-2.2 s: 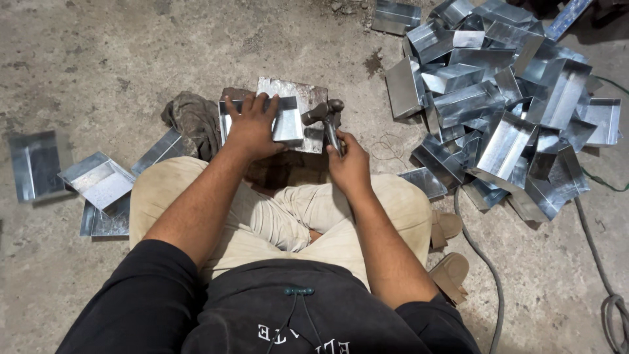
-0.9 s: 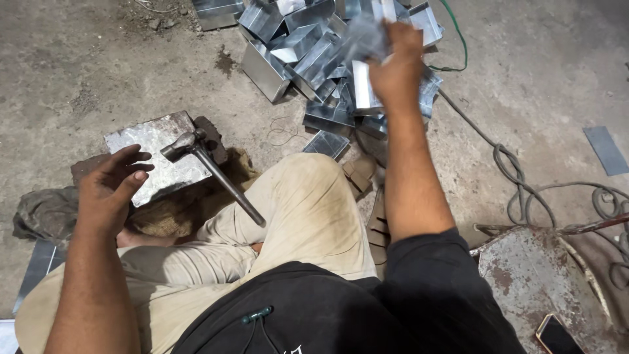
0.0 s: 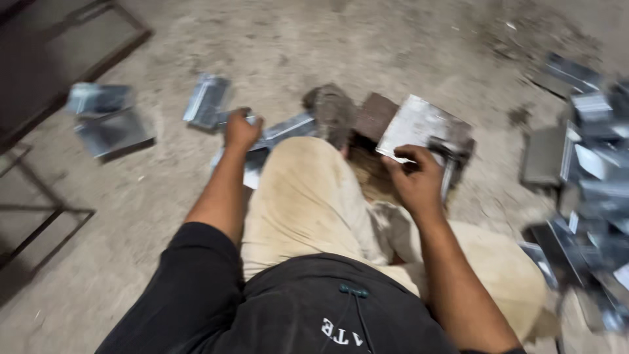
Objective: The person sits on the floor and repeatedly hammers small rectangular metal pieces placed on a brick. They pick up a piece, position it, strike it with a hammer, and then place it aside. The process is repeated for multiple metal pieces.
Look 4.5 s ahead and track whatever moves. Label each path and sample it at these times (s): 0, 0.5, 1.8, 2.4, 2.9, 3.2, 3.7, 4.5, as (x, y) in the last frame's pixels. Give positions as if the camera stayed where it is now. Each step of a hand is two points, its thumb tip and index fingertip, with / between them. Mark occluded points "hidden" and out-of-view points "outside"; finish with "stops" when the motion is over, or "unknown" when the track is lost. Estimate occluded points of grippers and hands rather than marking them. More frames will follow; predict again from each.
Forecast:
ball-peen hammer: (449, 167) (449, 167) (505, 155) (430, 156) (434, 168) (467, 169) (566, 99) (596, 146)
rectangular sheet-metal box: (241, 146) (241, 139) (383, 118) (385, 119) (379, 136) (414, 123) (414, 132) (395, 111)
left hand: (263, 116)/(249, 107) (261, 129)/(252, 124) (365, 149)/(389, 97) (366, 150)/(392, 96) (382, 123)/(382, 111) (385, 115)/(396, 96) (391, 128)/(403, 101) (395, 114)/(404, 115)
right hand: (385, 159)/(395, 153) (397, 169)/(405, 161) (471, 184)/(499, 177) (427, 190)/(433, 164) (431, 198)/(440, 172) (454, 198)/(472, 172) (513, 133)/(546, 124) (545, 165)/(592, 154)

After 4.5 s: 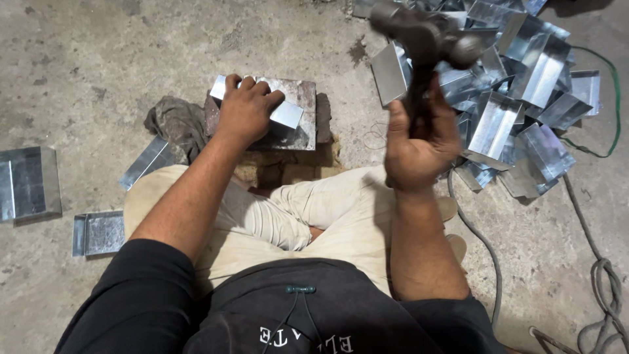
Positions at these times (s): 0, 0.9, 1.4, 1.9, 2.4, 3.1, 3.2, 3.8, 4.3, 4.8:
ball-peen hammer: (421, 79) (324, 119) (332, 130) (342, 121) (325, 129) (403, 102) (374, 105) (331, 111) (350, 107) (356, 100)
rectangular sheet-metal box: (258, 106) (256, 108) (248, 125) (252, 135) (249, 138) (279, 96) (278, 94) (279, 96) (277, 97) (270, 87)
left hand: (267, 105)/(276, 101) (266, 106)/(279, 100) (267, 118)/(256, 95) (261, 143)/(237, 92) (264, 132)/(244, 114) (281, 138)/(255, 68) (281, 139)/(254, 68) (282, 140)/(255, 69) (279, 139)/(252, 70) (277, 132)/(242, 69)
right hand: (396, 108)/(423, 86) (328, 139)/(332, 116) (333, 148)/(338, 127) (340, 144)/(348, 119) (332, 145)/(339, 127) (386, 134)/(401, 123) (360, 133)/(372, 124) (335, 142)/(340, 118) (348, 138)/(356, 114) (346, 129)/(356, 111)

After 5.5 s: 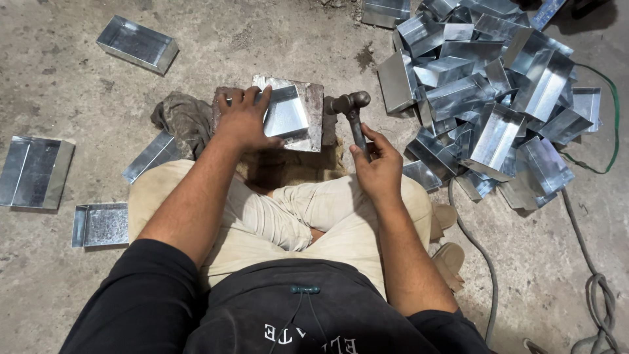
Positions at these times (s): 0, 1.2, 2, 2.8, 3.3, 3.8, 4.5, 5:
ball-peen hammer: (355, 123) (354, 121) (337, 111) (329, 119) (328, 141) (333, 148) (399, 100) (341, 111)
rectangular sheet-metal box: (269, 113) (265, 124) (263, 121) (265, 113) (267, 111) (261, 113) (255, 126) (257, 126)
left hand: (279, 146)/(265, 86) (257, 120)/(264, 81) (289, 120)/(270, 87) (286, 111)/(269, 78) (287, 108)/(272, 76) (288, 133)/(266, 81) (263, 114)/(257, 125) (267, 119)/(236, 101)
right hand: (352, 148)/(361, 125) (349, 140)/(359, 123) (334, 133)/(340, 118) (332, 141)/(336, 120) (332, 163)/(336, 145) (336, 163)/(340, 140) (388, 131)/(397, 116) (337, 138)/(344, 117)

